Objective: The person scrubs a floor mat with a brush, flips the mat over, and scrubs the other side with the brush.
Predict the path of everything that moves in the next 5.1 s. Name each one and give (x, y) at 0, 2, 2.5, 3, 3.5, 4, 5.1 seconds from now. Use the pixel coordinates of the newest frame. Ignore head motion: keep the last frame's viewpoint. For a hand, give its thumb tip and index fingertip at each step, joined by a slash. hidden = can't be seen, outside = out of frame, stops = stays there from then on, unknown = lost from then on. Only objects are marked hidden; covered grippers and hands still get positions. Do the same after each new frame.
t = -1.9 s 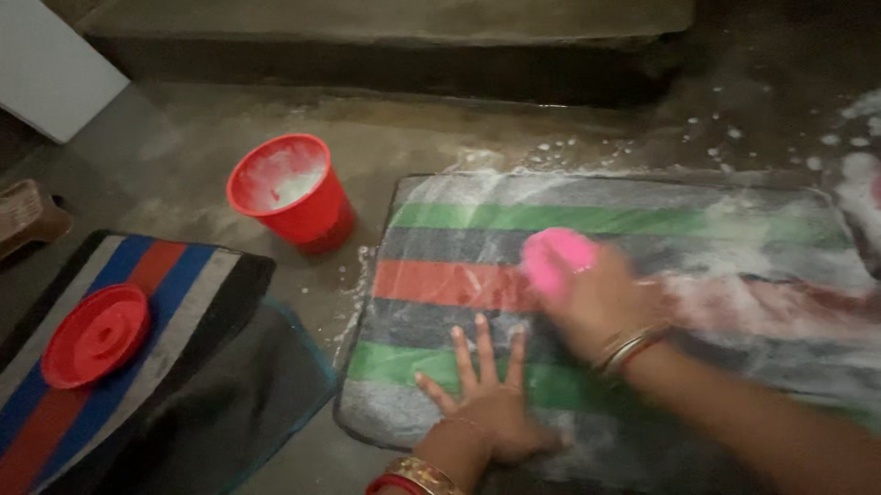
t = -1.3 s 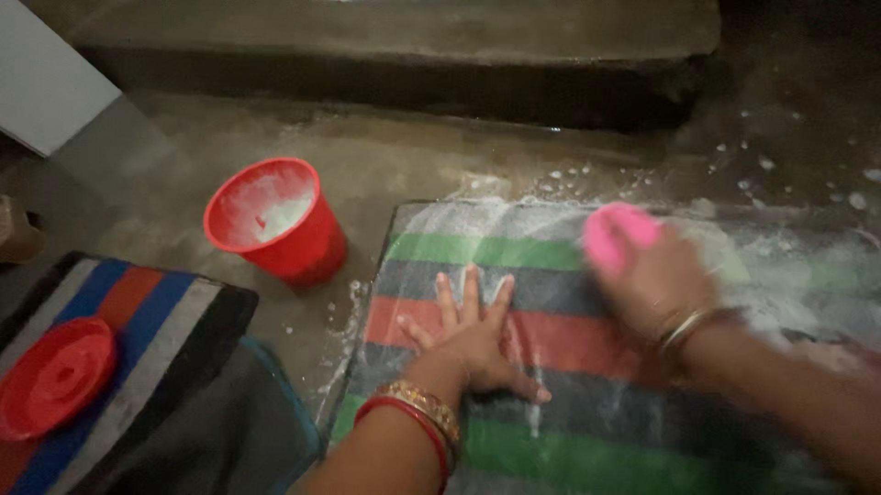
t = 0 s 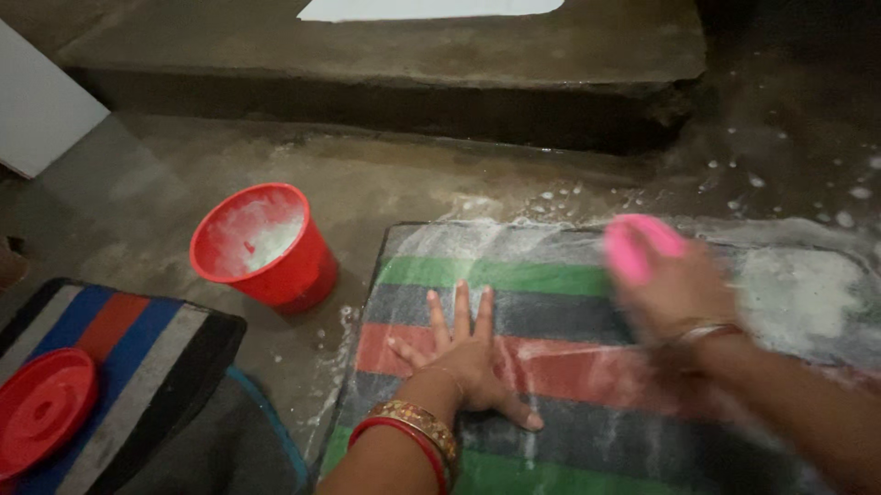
pink scrub brush: (643, 253) hidden (611, 398) (606, 428) (653, 476) outside hidden
green, red and grey striped mat with black back: (613, 378) (613, 378) (613, 378) (613, 378) (613, 378) (573, 373) (713, 215)
left hand: (537, 434)/(482, 289) (539, 438)/(481, 294) outside/(481, 387) (379, 467)/(329, 399) (347, 451)/(338, 448) (368, 419)/(361, 430) unknown

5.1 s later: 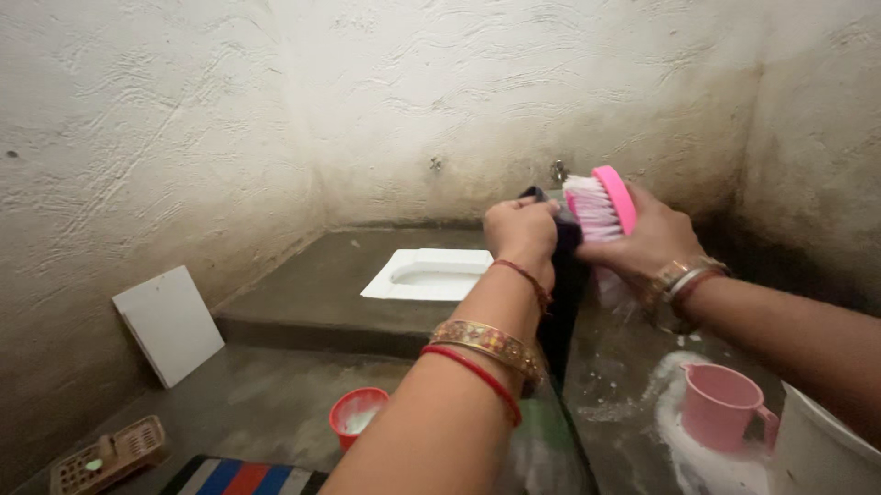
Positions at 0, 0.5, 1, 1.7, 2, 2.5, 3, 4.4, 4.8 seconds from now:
pink scrub brush: (603, 213) (564, 177) (607, 146) (685, 219) (679, 241) (731, 306) (713, 393) (611, 417) (570, 451)
green, red and grey striped mat with black back: (551, 371) (502, 363) (550, 350) (534, 361) (547, 373) (561, 369) (586, 407) (574, 473) (574, 473)
left hand: (558, 204)/(549, 199) (491, 168)/(473, 178) (492, 339)/(476, 332) (449, 283)/(447, 285) (438, 257)/(435, 266) (484, 235)/(460, 237) (533, 315)/(522, 317) (565, 425)/(541, 409) (543, 486)/(530, 460)
right hand: (583, 256)/(611, 178) (542, 200)/(568, 166) (588, 175)/(607, 130) (663, 240)/(660, 211) (647, 247)/(652, 239) (697, 269)/(685, 276) (687, 358)/(684, 374) (589, 413)/(609, 392) (557, 454)/(564, 424)

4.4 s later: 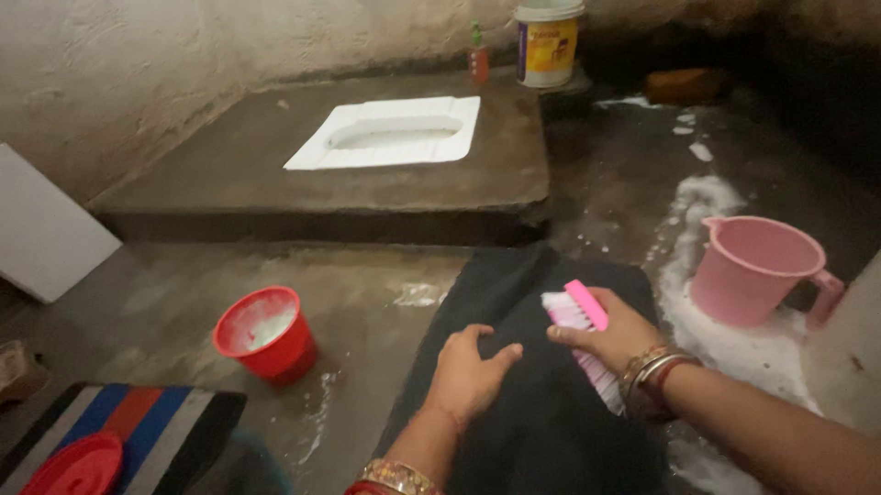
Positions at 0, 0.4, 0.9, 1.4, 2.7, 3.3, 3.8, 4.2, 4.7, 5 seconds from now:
pink scrub brush: (584, 330) (527, 377) (562, 484) (599, 456) outside (602, 424) outside outside outside outside
left hand: (518, 351)/(488, 328) (488, 427)/(474, 389) outside/(497, 461) outside/(514, 488) outside/(524, 488) outside/(525, 491) outside/(526, 492) outside/(527, 492) outside/(498, 493) outside/(451, 480)
right hand: (553, 330)/(583, 295) (508, 385)/(521, 340) outside/(539, 453) (580, 494)/(587, 438) outside (585, 448)/(580, 393) outside outside outside/(557, 469) outside

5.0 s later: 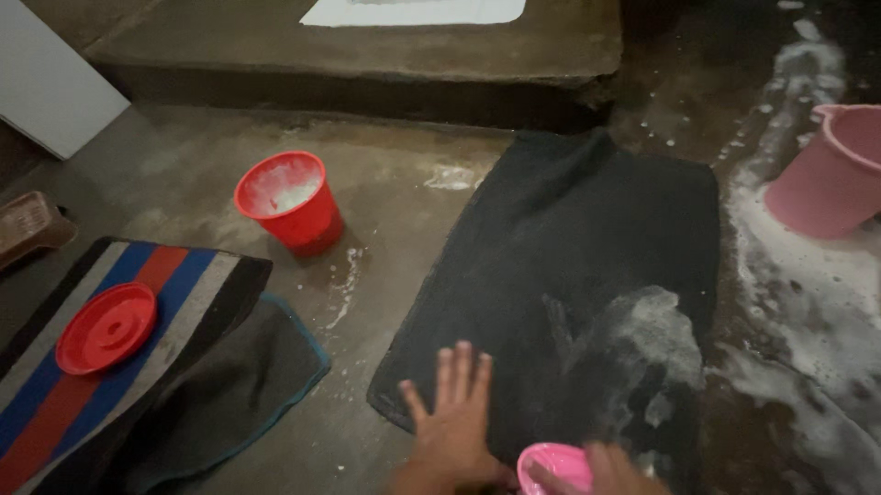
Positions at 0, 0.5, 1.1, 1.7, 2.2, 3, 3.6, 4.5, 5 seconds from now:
pink scrub brush: (555, 470) (544, 324) (474, 438) (457, 325) (456, 276) (457, 258) (456, 338) (537, 213) (538, 390)
left hand: (504, 485)/(483, 358) (515, 484)/(451, 357) (469, 462)/(401, 369) (473, 475)/(393, 376) (452, 431)/(387, 368) (407, 419)/(376, 383) (456, 431)/(387, 381) (509, 431)/(413, 356) (520, 433)/(443, 347)
right hand: outside/(543, 458) (533, 347)/(530, 300) (467, 477)/(453, 404) (443, 352)/(435, 305) (438, 301)/(445, 258) (444, 283)/(442, 244) (446, 369)/(441, 311) (514, 236)/(524, 197) (531, 421)/(514, 370)

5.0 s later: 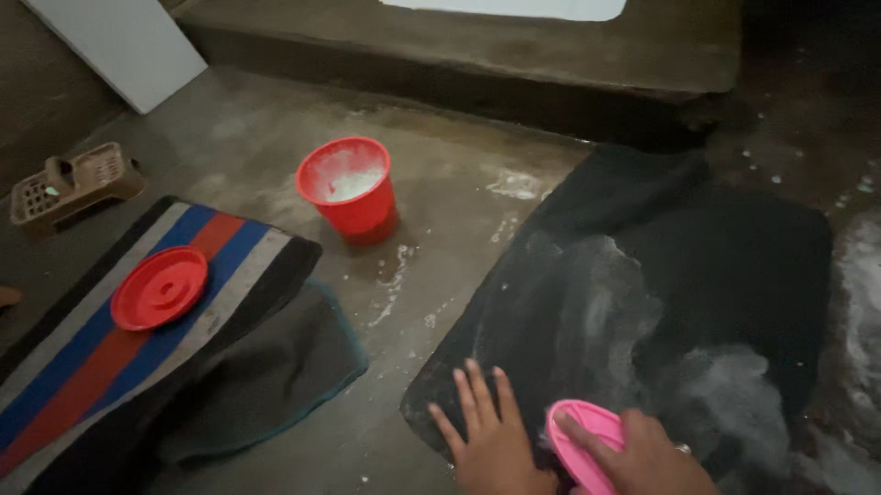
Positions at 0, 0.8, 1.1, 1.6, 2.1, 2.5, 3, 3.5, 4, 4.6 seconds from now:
pink scrub brush: (586, 443) (682, 292) (659, 399) (715, 346) (739, 306) (698, 441) (807, 275) (601, 357) (624, 266) (568, 283)
left hand: (557, 484)/(485, 372) (515, 426)/(511, 377) (546, 479)/(511, 387) outside/(565, 374) (567, 444)/(570, 384) (574, 447)/(569, 375) (565, 439)/(564, 378) (569, 419)/(561, 376) (560, 437)/(486, 321) (543, 417)/(499, 320)
right hand: (574, 475)/(561, 414) (649, 310)/(668, 262) (647, 439)/(642, 366) (689, 380)/(679, 320) (712, 332)/(729, 282) (688, 482)/(674, 404) (770, 294)/(791, 255) (588, 383)/(590, 326) (607, 286)/(609, 246) (551, 309)/(556, 263)

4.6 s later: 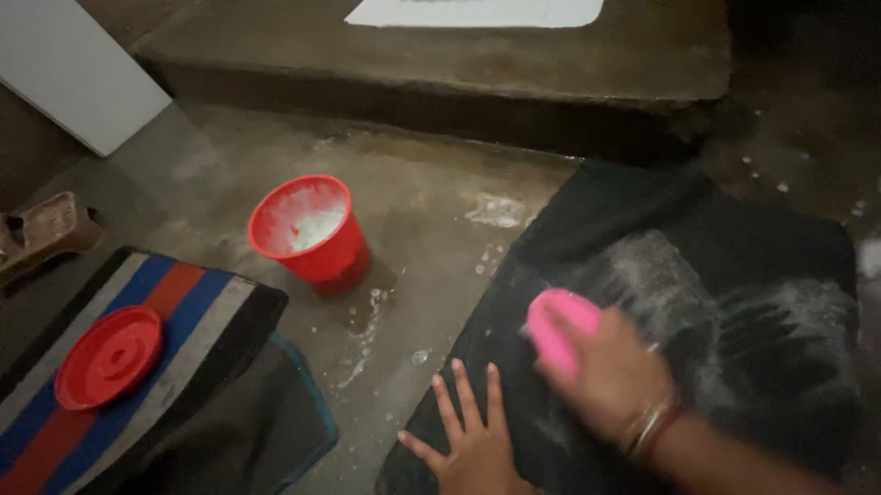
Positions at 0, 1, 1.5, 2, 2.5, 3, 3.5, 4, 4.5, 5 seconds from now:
pink scrub brush: (563, 333) (598, 215) (587, 306) (731, 193) (629, 345) (744, 235) (779, 253) (738, 368) (867, 221) (604, 329)
left hand: (545, 488)/(488, 371) (531, 488)/(486, 379) (553, 466)/(484, 359) (630, 433)/(560, 314) (631, 433)/(560, 311) (625, 438)/(556, 314) (628, 435)/(559, 314) (623, 436)/(558, 312) (620, 435)/(552, 315) (630, 431)/(555, 312)
right hand: (545, 365)/(549, 309) (569, 242)/(582, 199) (575, 339)/(565, 285) (687, 202)/(718, 164) (620, 373)/(615, 310) (714, 257)/(730, 219) (748, 277)/(770, 236) (729, 408)/(700, 343) (833, 248)/(852, 190) (595, 357)/(592, 292)

